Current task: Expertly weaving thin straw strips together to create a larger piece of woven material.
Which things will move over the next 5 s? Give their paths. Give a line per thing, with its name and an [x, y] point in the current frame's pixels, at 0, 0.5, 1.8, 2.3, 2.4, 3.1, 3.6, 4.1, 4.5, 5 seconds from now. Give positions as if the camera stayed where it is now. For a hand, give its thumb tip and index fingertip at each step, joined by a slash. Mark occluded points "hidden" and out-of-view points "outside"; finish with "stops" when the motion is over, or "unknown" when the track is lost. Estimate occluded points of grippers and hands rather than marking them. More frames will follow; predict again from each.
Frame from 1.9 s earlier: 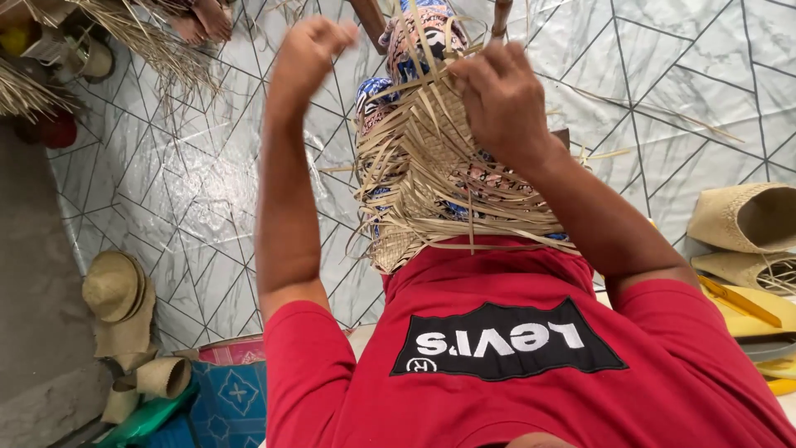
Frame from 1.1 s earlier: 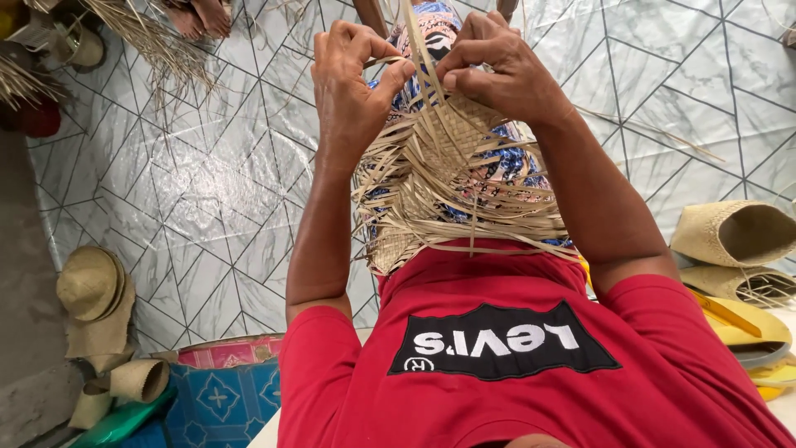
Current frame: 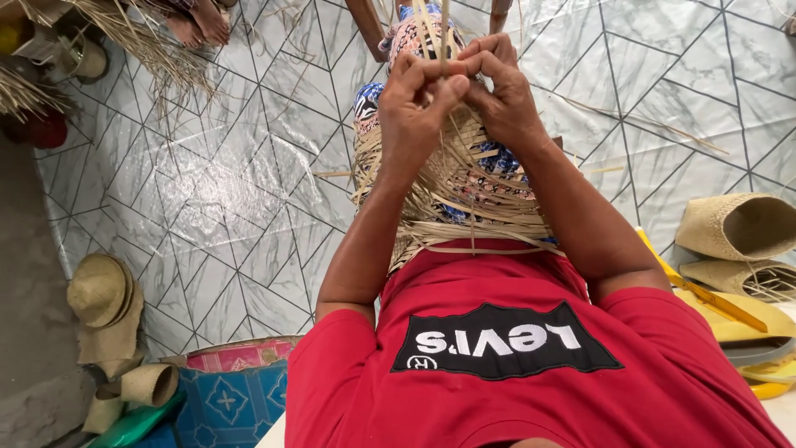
partly woven straw piece with loose strips: [443, 171] [438, 171] [434, 170] [431, 176] [429, 177] [427, 173] [423, 174] [421, 178] [425, 178] [429, 179]
left hand: [460, 84]/[454, 72] [325, 122]/[333, 137] [410, 94]/[405, 102] [415, 96]/[416, 101] [415, 98]/[418, 99] [410, 98]/[414, 102] [405, 98]/[412, 98] [417, 94]/[415, 99] [423, 97]/[425, 107] [426, 103]/[420, 104]
right hand: [453, 82]/[456, 81] [447, 78]/[453, 72] [457, 72]/[456, 65] [422, 111]/[445, 112] [430, 105]/[448, 105] [433, 79]/[430, 84] [428, 119]/[431, 119] [498, 91]/[477, 93] [437, 118]/[448, 122] [439, 59]/[440, 70]

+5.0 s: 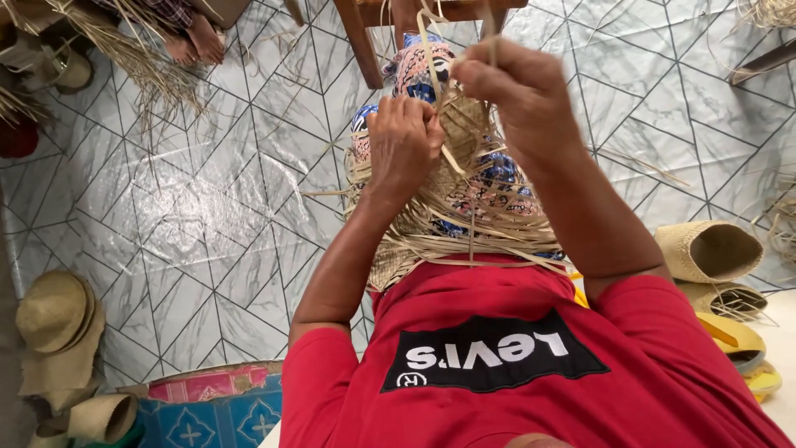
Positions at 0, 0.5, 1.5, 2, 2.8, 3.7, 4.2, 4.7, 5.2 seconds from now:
left hand: [434, 121]/[429, 122] [435, 118]/[430, 128] [440, 104]/[439, 116] [434, 104]/[432, 109] [427, 95]/[427, 103] [448, 97]/[435, 97] unknown
right hand: [462, 76]/[462, 86] [436, 91]/[448, 91] [456, 132]/[467, 99] [457, 114]/[465, 111] [454, 70]/[461, 53] [478, 149]/[486, 138] [442, 136]/[442, 124] [443, 136]/[446, 125] [451, 90]/[444, 88]

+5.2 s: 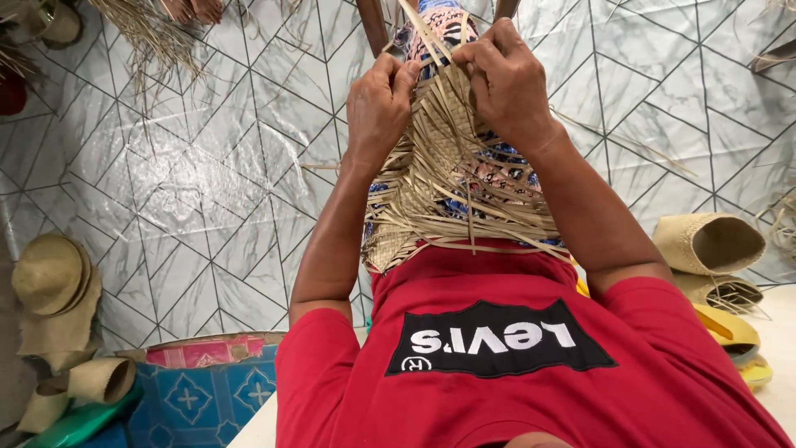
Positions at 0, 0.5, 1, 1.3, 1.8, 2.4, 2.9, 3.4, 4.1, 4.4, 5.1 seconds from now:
left hand: [414, 68]/[408, 89] [416, 71]/[411, 93] [418, 71]/[416, 81] [371, 57]/[360, 74] [176, 141]/[158, 142] [428, 83]/[421, 70] [436, 81]/[430, 82] [437, 83]/[434, 81] [431, 81]/[437, 78] [426, 83]/[420, 80] [390, 111]/[384, 94]
right hand: [469, 57]/[462, 55] [472, 56]/[463, 55] [463, 70]/[469, 49] [465, 73]/[481, 45] [466, 75]/[480, 44] [489, 64]/[486, 56] [494, 70]/[484, 57] [469, 60]/[478, 39] [470, 60]/[486, 50] [478, 55]/[487, 54] [477, 63]/[488, 53]

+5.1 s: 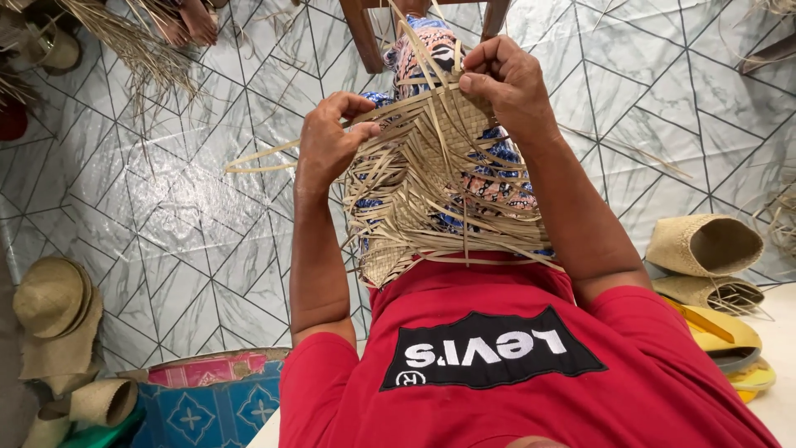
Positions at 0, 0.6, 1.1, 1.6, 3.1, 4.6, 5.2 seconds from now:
partly woven straw piece with loose strips: [434, 182] [433, 181] [436, 178] [438, 174] [452, 175] stops
left hand: [378, 128]/[372, 112] [312, 140]/[296, 133] [1, 195]/[18, 145] [297, 76]/[286, 59] [453, 52]/[460, 47] outside [466, 87]/[452, 76]
right hand: [461, 80]/[471, 69] [459, 77]/[470, 68] [461, 72]/[472, 66] [470, 64]/[480, 67] [481, 54]/[479, 56] [477, 72]/[486, 52] [478, 75]/[491, 49]

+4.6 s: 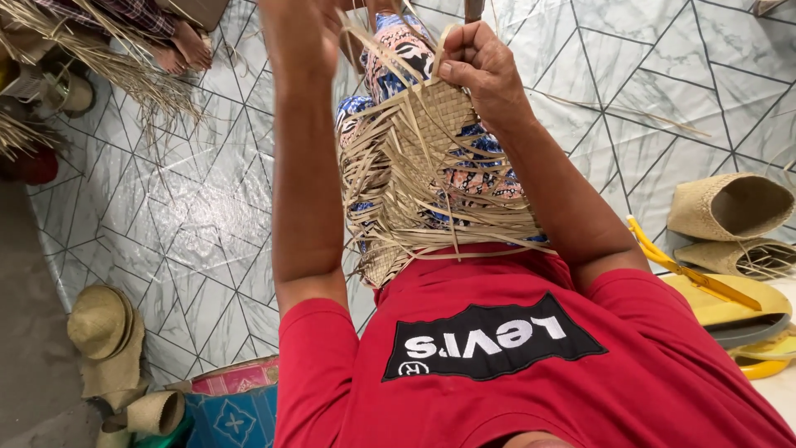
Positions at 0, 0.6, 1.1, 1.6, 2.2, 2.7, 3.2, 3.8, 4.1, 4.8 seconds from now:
partly woven straw piece with loose strips: [428, 179] [429, 177] [429, 179] [428, 178] [428, 180] [420, 174] [405, 178] [416, 182] stops
left hand: outside [434, 86]/[420, 77] [425, 81]/[418, 83] [426, 79]/[418, 80] [438, 82]/[428, 77] [428, 282]/[449, 266] [413, 403]/[475, 413] [405, 96]/[401, 86] [403, 99]/[404, 90] [401, 88]/[389, 75]
right hand: [442, 69]/[448, 49] [442, 74]/[450, 46] [610, 65]/outside [795, 138]/outside [473, 68]/[474, 73] [455, 78]/[458, 80] [471, 67]/[472, 71] [437, 80]/[428, 84] [424, 77]/[413, 73] [450, 68]/[432, 58]

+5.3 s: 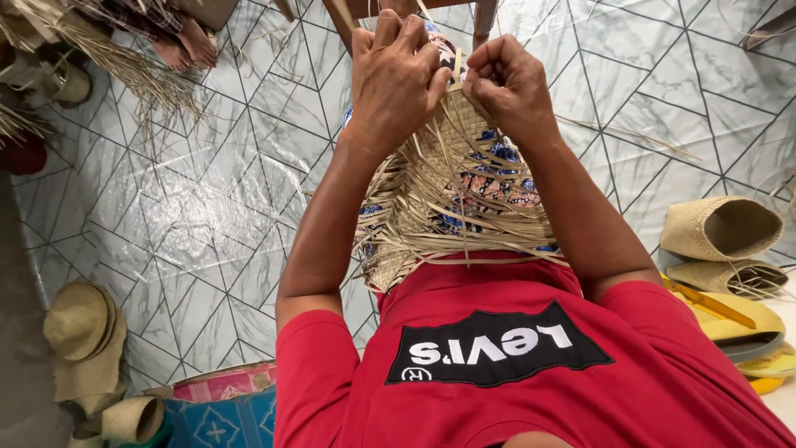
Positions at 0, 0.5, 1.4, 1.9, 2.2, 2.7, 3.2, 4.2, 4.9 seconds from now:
partly woven straw piece with loose strips: [442, 184] [440, 184] [442, 181] [438, 185] [435, 185] [436, 186] [433, 186] [430, 182] [424, 184]
left hand: [448, 69]/[427, 66] [451, 82]/[446, 82] [250, 198]/[230, 199] [427, 99]/[415, 96] [431, 94]/[426, 99] [428, 97]/[425, 93] [418, 91]/[418, 99] [420, 87]/[416, 93] [415, 95]/[416, 98]
right hand: [467, 85]/[472, 72] [468, 85]/[478, 77] [465, 83]/[461, 78] [467, 87]/[453, 88] [464, 85]/[455, 82] [447, 83]/[449, 83] [426, 67]/[430, 60] [445, 78]/[448, 65] [427, 106]/[441, 104]

